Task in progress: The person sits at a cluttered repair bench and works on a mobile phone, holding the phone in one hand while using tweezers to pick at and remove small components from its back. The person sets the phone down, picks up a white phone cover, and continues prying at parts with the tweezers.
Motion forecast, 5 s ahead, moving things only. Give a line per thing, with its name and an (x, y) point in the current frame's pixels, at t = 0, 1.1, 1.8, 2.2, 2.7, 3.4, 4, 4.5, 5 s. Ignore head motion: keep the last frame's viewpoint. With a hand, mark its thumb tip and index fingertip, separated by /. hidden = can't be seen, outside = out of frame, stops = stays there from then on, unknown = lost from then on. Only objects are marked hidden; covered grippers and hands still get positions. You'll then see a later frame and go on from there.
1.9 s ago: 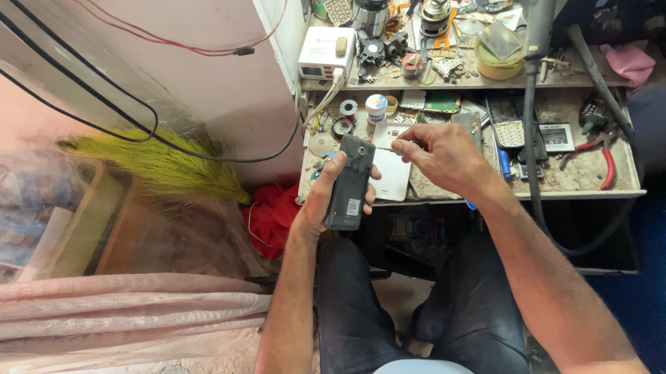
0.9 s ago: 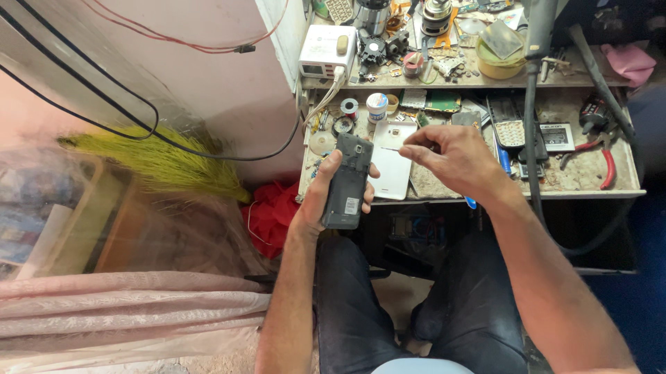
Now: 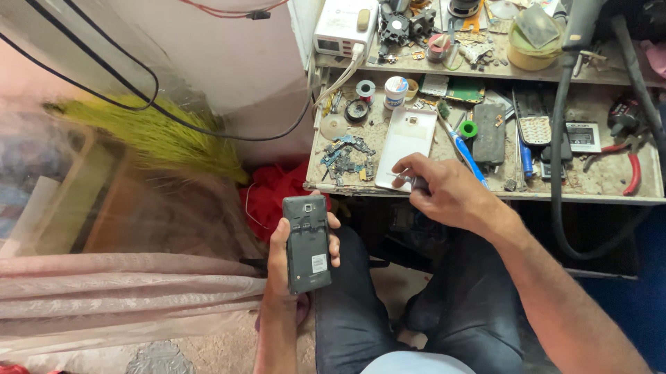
black phone without back cover: (308, 243) (295, 261) (310, 261) (325, 236) (364, 164) (363, 163) (366, 168) stops
small precision screwdriver: (413, 181) (454, 143) (475, 149) (472, 149) (441, 144) (456, 133) (446, 139) (429, 138) (424, 141)
left hand: (279, 218)/(317, 194) (267, 237)/(304, 211) (283, 235)/(321, 208) (298, 207)/(339, 182) (345, 126)/(387, 132) (348, 127)/(388, 135) (352, 131)/(394, 130) (357, 132)/(395, 128) (365, 137)/(397, 146)
right hand: (417, 191)/(399, 170) (436, 154)/(439, 127) (464, 164)/(464, 134) (459, 165)/(460, 132) (433, 148)/(432, 140) (445, 131)/(441, 101) (434, 147)/(435, 133) (418, 143)/(419, 127) (414, 141)/(418, 139)

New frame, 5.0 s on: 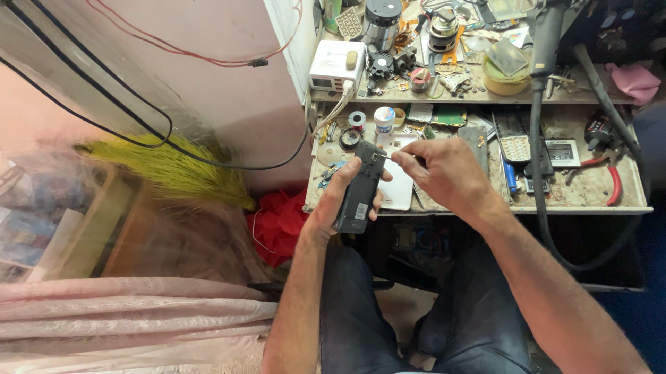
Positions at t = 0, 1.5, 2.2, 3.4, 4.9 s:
left hand: (352, 158)/(384, 164) (351, 158)/(380, 156) (354, 156)/(388, 176) (352, 157)/(384, 173) (350, 158)/(377, 152)

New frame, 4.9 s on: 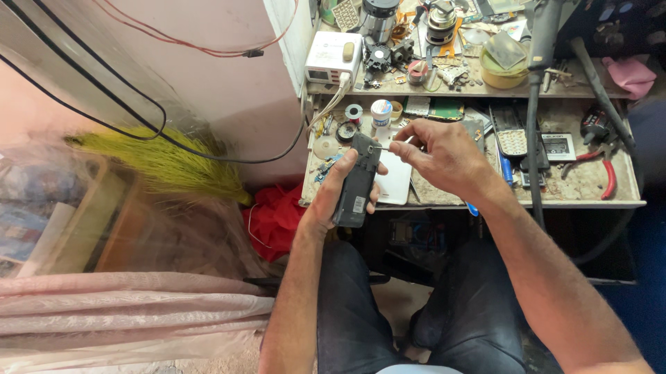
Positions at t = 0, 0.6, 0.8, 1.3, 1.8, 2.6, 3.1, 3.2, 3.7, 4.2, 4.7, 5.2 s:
black phone without back cover: (356, 180) (358, 183) (358, 183) (358, 182) (388, 165) (388, 162) (352, 169) (353, 169) (354, 173) (354, 173) (358, 179) (360, 178)
small precision screwdriver: (402, 149) (406, 151) (405, 151) (408, 150) (426, 138) (422, 144) (429, 141) (421, 143) (407, 135) (398, 132) (403, 137) (405, 138)
left hand: (348, 152)/(375, 146) (350, 153)/(376, 145) (349, 153)/(376, 144) (350, 152)/(378, 151) (398, 182)/(376, 136) (399, 181)/(377, 137) (339, 138)/(378, 148) (337, 137)/(374, 139) (343, 138)/(381, 143) (347, 142)/(377, 146) (358, 150)/(378, 146) (359, 149)/(377, 142)
right hand: (393, 151)/(400, 142) (397, 159)/(407, 146) (394, 158)/(404, 144) (400, 156)/(409, 143) (420, 143)/(425, 129) (410, 148)/(415, 137) (423, 146)/(427, 136) (416, 149)/(419, 136) (389, 138)/(393, 123) (385, 138)/(385, 122) (391, 143)/(395, 129) (396, 142)/(400, 112)

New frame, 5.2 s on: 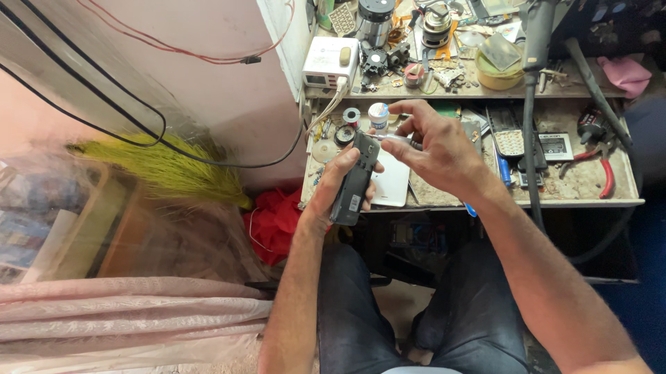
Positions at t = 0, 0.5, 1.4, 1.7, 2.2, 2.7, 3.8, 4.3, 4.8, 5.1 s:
black phone without back cover: (355, 180) (354, 181) (353, 181) (353, 180) (353, 180) (356, 177) (348, 172) stops
small precision screwdriver: (398, 139) (394, 138) (394, 139) (396, 139) (396, 138) (399, 136) (404, 160) (378, 150) stops
left hand: (353, 151)/(371, 143) (353, 152)/(372, 144) (354, 150)/(372, 149) (353, 151)/(372, 148) (355, 150)/(373, 146) (356, 148)/(371, 133) (331, 139)/(359, 122) (326, 137)/(359, 123) (333, 139)/(360, 124) (334, 139)/(358, 123)
right hand: (388, 143)/(393, 114) (387, 140)/(388, 119) (387, 137)/(388, 124) (385, 140)/(386, 125) (387, 141)/(387, 126) (393, 144)/(392, 130) (397, 165)/(394, 156) (372, 157)/(367, 142) stops

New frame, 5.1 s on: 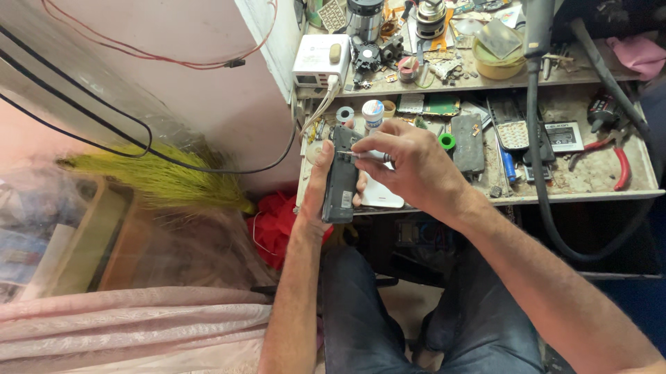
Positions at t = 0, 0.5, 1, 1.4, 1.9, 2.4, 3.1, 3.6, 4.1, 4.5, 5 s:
black phone without back cover: (341, 176) (342, 178) (340, 163) stops
small precision screwdriver: (369, 155) (373, 154) (373, 141) (367, 143) (370, 141) (372, 141) (372, 142) (371, 142) (374, 142) (402, 156) (403, 152)
left hand: (322, 143)/(350, 124) (326, 146)/(353, 126) (331, 130)/(347, 110) (326, 131)/(344, 112) (326, 132)/(347, 114) (326, 131)/(347, 115) (327, 131)/(346, 113) (326, 132)/(345, 113) (324, 131)/(343, 112) stops
right hand: (359, 164)/(359, 147) (365, 158)/(365, 130) (363, 143)/(364, 135) (361, 137)/(360, 136) (360, 145)/(360, 138) (359, 150)/(360, 135) (360, 151)/(361, 137) (360, 147)/(360, 136) (365, 152)/(364, 138) (396, 164)/(389, 156) (396, 159)/(390, 144)

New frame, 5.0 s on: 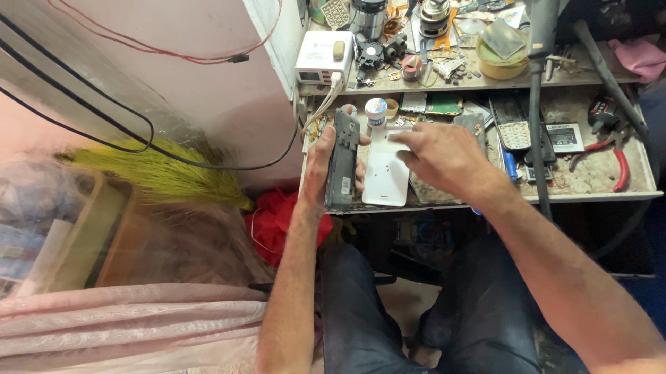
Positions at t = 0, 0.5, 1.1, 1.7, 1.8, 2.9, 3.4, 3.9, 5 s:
small precision screwdriver: (408, 152) (396, 143) (393, 146) (391, 149) (391, 149) (390, 148) (392, 147) (394, 146) (409, 156)
left hand: (326, 128)/(348, 107) (316, 128)/(346, 106) (314, 129)/(345, 106) (321, 131)/(349, 107) (322, 132)/(349, 108) (325, 131)/(352, 108) (326, 130)/(353, 108) (325, 131)/(352, 109) (312, 127)/(343, 105)
right hand: (401, 159)/(395, 144) (385, 150)/(379, 133) (385, 152)/(381, 136) (378, 153)/(381, 146) (380, 156)/(378, 141) (383, 154)/(380, 134) (383, 151)/(381, 132) (388, 153)/(388, 136) (399, 161)/(398, 155)

